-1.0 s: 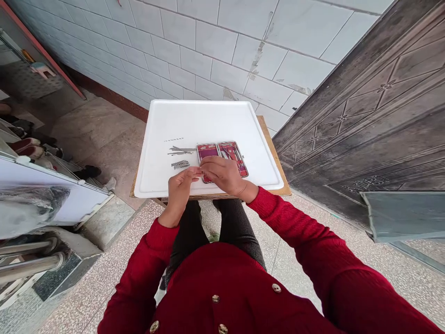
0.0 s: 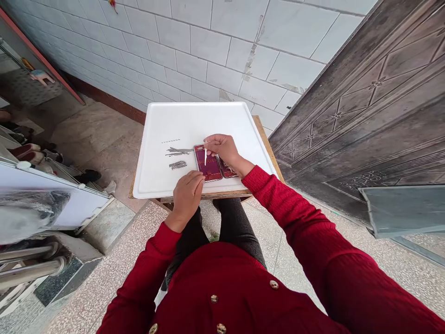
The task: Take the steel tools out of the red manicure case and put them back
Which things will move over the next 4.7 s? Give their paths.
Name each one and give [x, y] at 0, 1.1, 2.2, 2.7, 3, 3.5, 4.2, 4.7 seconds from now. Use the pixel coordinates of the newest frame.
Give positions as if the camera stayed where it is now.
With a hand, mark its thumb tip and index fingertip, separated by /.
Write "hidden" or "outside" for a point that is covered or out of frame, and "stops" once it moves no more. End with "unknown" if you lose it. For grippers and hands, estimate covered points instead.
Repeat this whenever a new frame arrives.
flat steel manicure tool: [206, 156] [200, 153] hidden hidden hidden hidden [198, 161] [198, 161]
slim steel manicure tool: [179, 153] [179, 153] [179, 153] [179, 153] [179, 153] [177, 153] [192, 146] [200, 148]
right hand: [199, 145]/[205, 143] [200, 144]/[198, 147] [189, 152]/[188, 157] [182, 153]/[184, 157] [183, 153]/[184, 157] [179, 151]/[180, 155] [192, 148]/[187, 138] [200, 150]/[197, 140]

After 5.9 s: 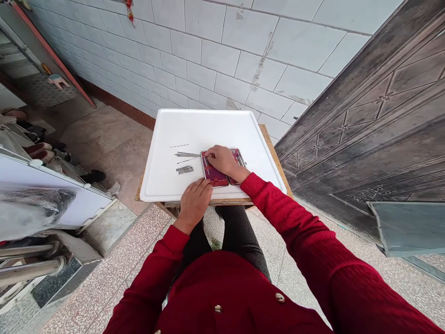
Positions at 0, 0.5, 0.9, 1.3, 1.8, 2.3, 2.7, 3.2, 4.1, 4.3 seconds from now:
steel cuticle pusher: [188, 153] [188, 153] [185, 153] [185, 149] [206, 153] [210, 153] [210, 157] [208, 159] [209, 164] [209, 164]
right hand: [210, 156]/[204, 157] [192, 151]/[190, 155] [188, 154]/[187, 151] [191, 151]/[189, 153] [204, 158]/[203, 147] [210, 155]/[210, 145] [210, 155]/[209, 149] [213, 152]/[207, 155] [213, 174]/[209, 164] [212, 173]/[210, 164]

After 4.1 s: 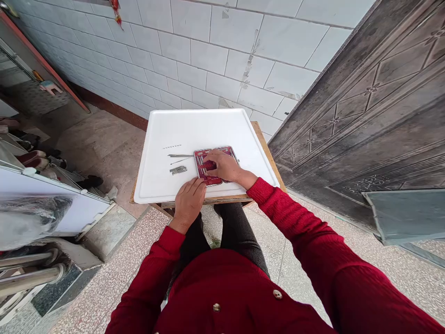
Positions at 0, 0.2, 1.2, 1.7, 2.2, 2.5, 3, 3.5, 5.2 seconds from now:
thin steel ear pick: [179, 161] [179, 161] [179, 161] [179, 161] [179, 161] [179, 164] [199, 149] [205, 157] hidden
right hand: [206, 173]/[203, 164] [205, 173]/[203, 164] [189, 155]/[188, 159] [187, 154]/[188, 156] [183, 160]/[184, 163] [182, 160]/[183, 161] [201, 152]/[197, 145] [206, 155]/[199, 146] [176, 147]/[175, 149]

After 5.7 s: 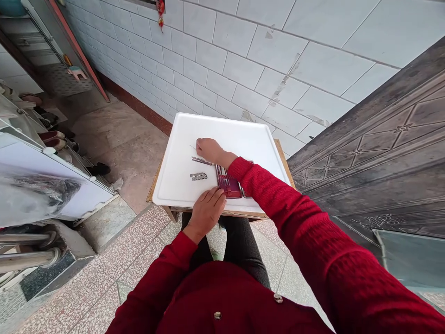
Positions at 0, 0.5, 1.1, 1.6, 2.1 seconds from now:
twisted steel needle tool: [195, 148] [227, 163] [228, 165] [227, 169] [230, 174]
right hand: [200, 151]/[198, 152] [229, 167]/[223, 157] [229, 164]/[224, 160] [229, 164]/[226, 168] [232, 180]/[230, 177]

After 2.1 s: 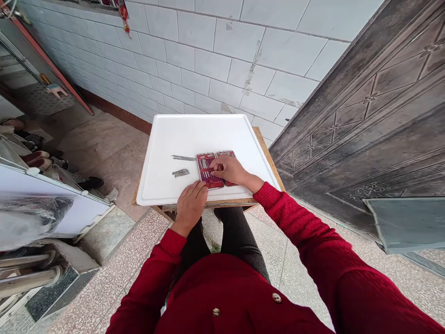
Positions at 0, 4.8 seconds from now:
right hand: [212, 172]/[211, 170] [185, 210]/[192, 212]

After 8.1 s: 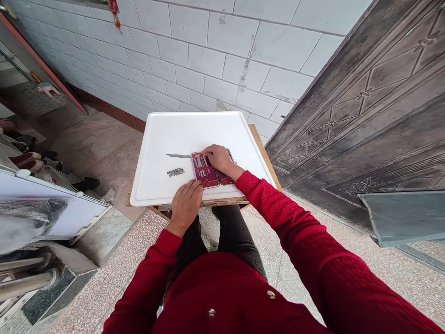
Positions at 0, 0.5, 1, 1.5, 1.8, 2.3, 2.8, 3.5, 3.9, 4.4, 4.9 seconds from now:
thin steel manicure stick: [180, 157] [180, 157] [180, 157] [176, 156] [178, 153] [192, 153] [207, 158] [208, 163] [209, 161] stops
right hand: [209, 153]/[201, 155] [210, 156]/[203, 158] [188, 153]/[187, 157] [184, 158]/[182, 160] [184, 155]/[183, 157] [192, 157]/[194, 157] [206, 159]/[203, 148] [208, 158]/[207, 154] [207, 156]/[208, 151] [210, 151]/[208, 148] [207, 151]/[208, 151]

